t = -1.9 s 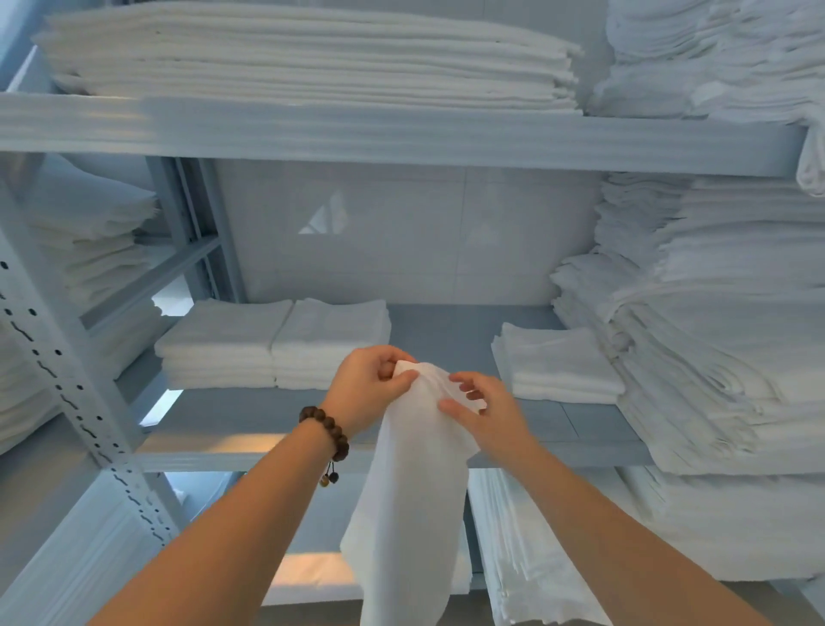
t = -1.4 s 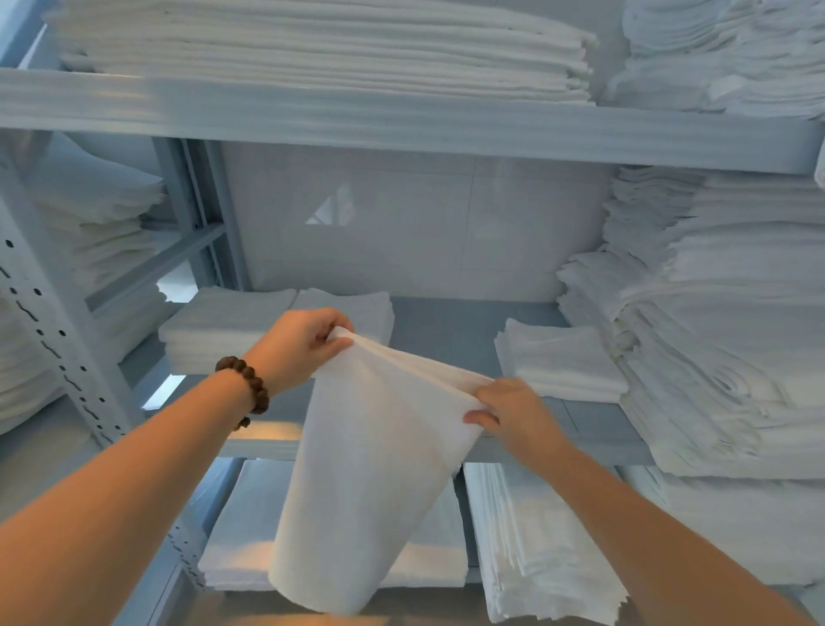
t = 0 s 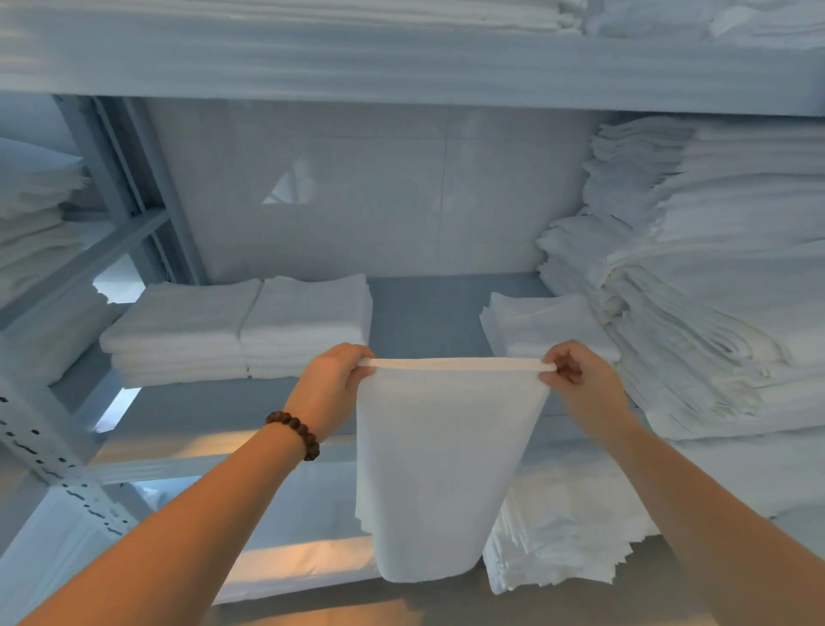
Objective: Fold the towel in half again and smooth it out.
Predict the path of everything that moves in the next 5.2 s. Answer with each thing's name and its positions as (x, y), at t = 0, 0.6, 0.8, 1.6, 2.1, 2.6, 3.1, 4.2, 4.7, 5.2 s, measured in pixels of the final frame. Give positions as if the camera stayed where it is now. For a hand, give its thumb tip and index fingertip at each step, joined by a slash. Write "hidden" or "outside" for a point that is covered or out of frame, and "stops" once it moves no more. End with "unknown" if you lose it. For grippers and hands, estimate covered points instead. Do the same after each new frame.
white towel: (441, 462) (461, 363) (458, 357) (442, 365) (450, 376) (443, 370) (437, 360) (436, 346) (443, 356) (442, 357)
left hand: (363, 362)/(369, 357) (395, 278)/(392, 279) (393, 269)/(390, 270) (392, 303)/(395, 300) (441, 365)/(433, 346) (440, 369)/(429, 348) (428, 345)/(420, 328) (400, 403)/(419, 394) (410, 427)/(421, 409) (417, 373)/(427, 372)
right hand: (543, 378)/(541, 366) (520, 286)/(516, 280) (505, 274)/(502, 270) (481, 300)/(473, 299) (460, 348)/(455, 334) (446, 368)/(449, 346) (438, 341)/(440, 325) (509, 405)/(485, 378) (525, 425)/(495, 392) (459, 394)/(463, 372)

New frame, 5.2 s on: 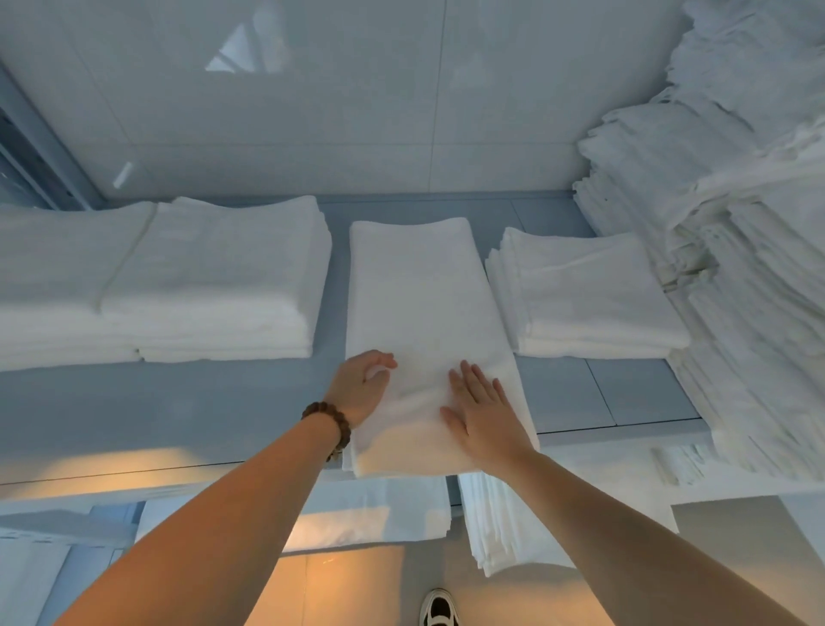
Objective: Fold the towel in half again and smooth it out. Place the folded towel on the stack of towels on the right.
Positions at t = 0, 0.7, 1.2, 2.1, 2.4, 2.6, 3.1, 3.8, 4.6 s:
white towel: (423, 342) (425, 355) (425, 353) (430, 361) (426, 350) (425, 348) (424, 321) (423, 312) (434, 327)
left hand: (383, 368)/(399, 367) (387, 376)/(396, 362) (391, 353)/(389, 323) (399, 357)/(385, 329) (401, 355)/(384, 320) (405, 354)/(389, 319) (408, 302)/(391, 270) (405, 305)/(382, 275) (409, 310)/(376, 277)
right hand: (445, 402)/(454, 363) (442, 395)/(447, 375) (434, 375)/(434, 342) (396, 312)/(378, 305) (358, 296)/(354, 292) (353, 289)/(348, 283) (379, 252)/(347, 238) (360, 244)/(349, 235) (437, 242)/(448, 223)

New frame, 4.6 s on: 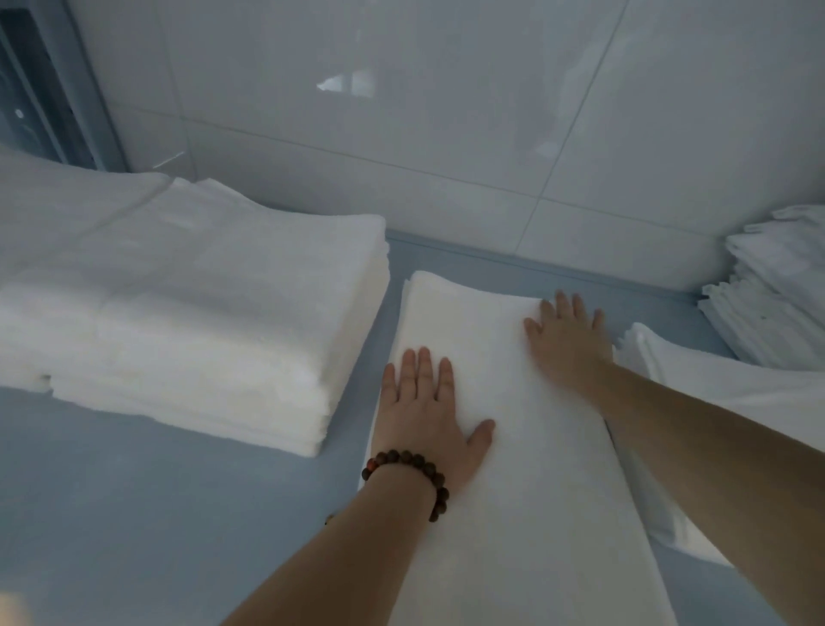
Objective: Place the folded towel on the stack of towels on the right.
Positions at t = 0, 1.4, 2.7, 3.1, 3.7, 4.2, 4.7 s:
white towel: (509, 445) (493, 458) (511, 502) (527, 528) outside hidden hidden
left hand: (487, 414)/(444, 349) (480, 504)/(487, 439) outside/(454, 623) outside outside unknown
right hand: (530, 319)/(546, 298) (514, 492)/(516, 435) outside outside outside unknown

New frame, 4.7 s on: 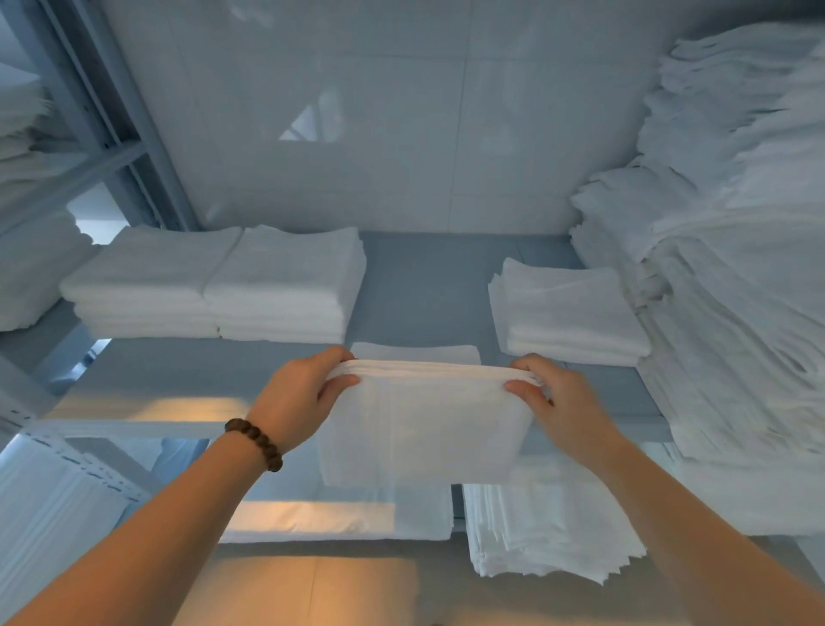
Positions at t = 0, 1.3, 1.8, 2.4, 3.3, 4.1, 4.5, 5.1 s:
white towel: (425, 416) (417, 397) (417, 394) (425, 357) (422, 357) (424, 361) (423, 358) (547, 280)
left hand: (353, 373)/(351, 368) (393, 368)/(381, 341) (404, 375)/(396, 345) (419, 339)/(418, 315) (398, 374)/(395, 351) (384, 358)/(387, 351) (383, 348)/(390, 336) (504, 268)/(507, 253)
right hand: (506, 382)/(505, 379) (443, 372)/(447, 348) (433, 373)/(432, 349) (438, 333)/(437, 314) (451, 372)/(464, 341) (469, 356)/(485, 333) (474, 355)/(468, 330) (606, 289)/(596, 262)

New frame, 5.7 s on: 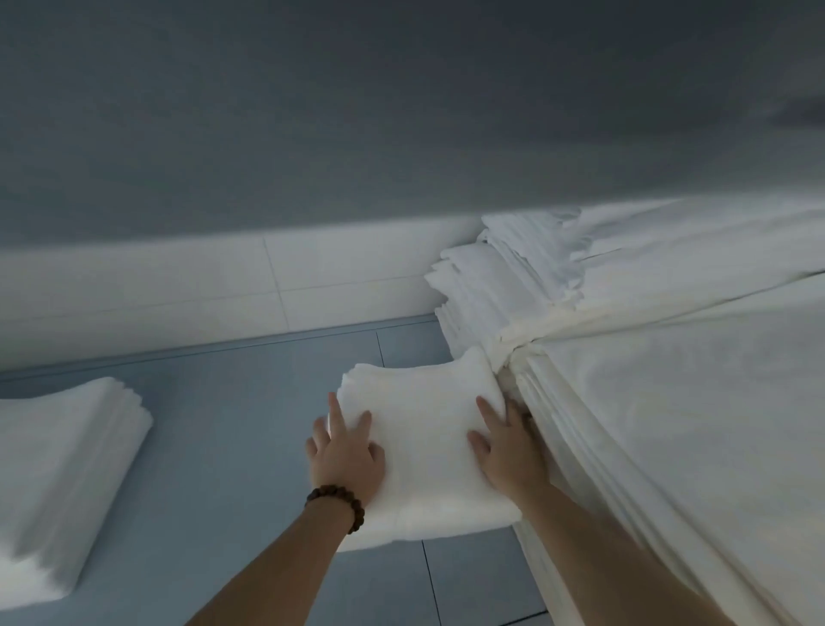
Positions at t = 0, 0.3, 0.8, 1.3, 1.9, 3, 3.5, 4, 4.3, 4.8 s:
white towel: (423, 445) (422, 441) (402, 457) (359, 487) (237, 556) (236, 545) (227, 550) (227, 549) (229, 548) (211, 524)
small stack of folded white towels: (428, 527) (428, 523) (411, 538) (362, 577) outside outside outside outside outside (177, 593)
left hand: (370, 440)/(370, 412) (408, 452)/(392, 417) (385, 479)/(363, 439) (328, 521)/(305, 477) (150, 619)/(150, 552) (93, 617)/(104, 556) outside/(79, 573) (68, 602)/(85, 553) (89, 593)/(99, 530) (43, 569)/(46, 496)
right hand: (473, 427)/(480, 396) (452, 436)/(463, 406) (429, 456)/(441, 423) (375, 490)/(389, 449) (219, 580)/(254, 521) (262, 562)/(312, 496) (251, 563)/(302, 516) (251, 563)/(287, 510) (251, 557)/(297, 487) (244, 525)/(259, 461)

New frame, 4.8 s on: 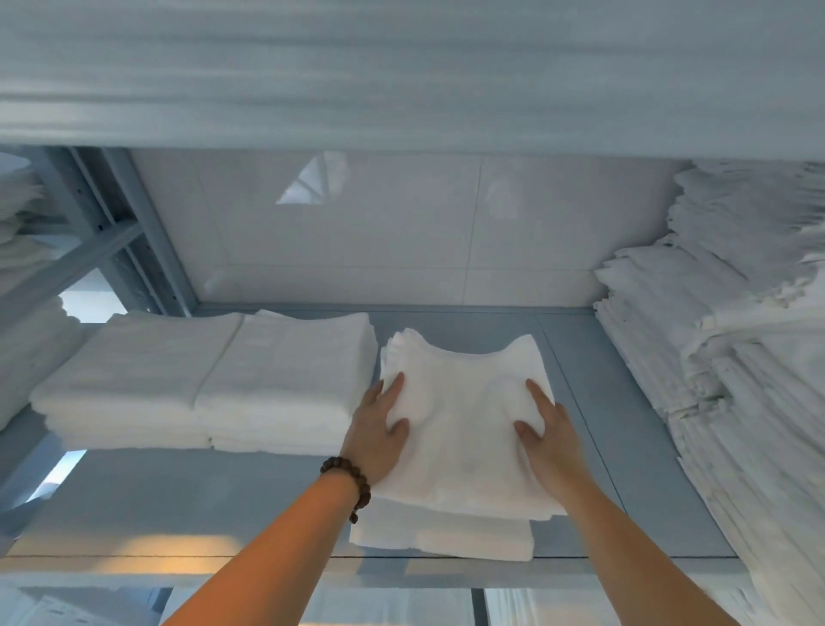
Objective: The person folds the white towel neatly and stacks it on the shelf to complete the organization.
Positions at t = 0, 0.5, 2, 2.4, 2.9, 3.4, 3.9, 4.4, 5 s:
white towel: (464, 423) (355, 369) (150, 344) (133, 347) stops
small stack of folded white towels: (445, 532) (445, 532) (445, 532) (445, 532) (445, 532) (445, 532) (440, 465) (446, 469) (484, 458)
left hand: (401, 415)/(398, 371) (273, 375)/(261, 329) (119, 317)/(119, 293) (237, 330)/(236, 301) (390, 364)/(378, 334) (406, 409)/(399, 382) (390, 470)/(397, 443) (395, 465)/(399, 446) (414, 444)/(419, 427)
right hand: (520, 418)/(529, 377) (402, 355)/(413, 309) (193, 312)/(212, 283) (299, 325)/(315, 296) (447, 375)/(455, 348) (468, 398)/(473, 371) (474, 467)/(481, 436) (484, 470)/(485, 442) (531, 442)/(516, 422)

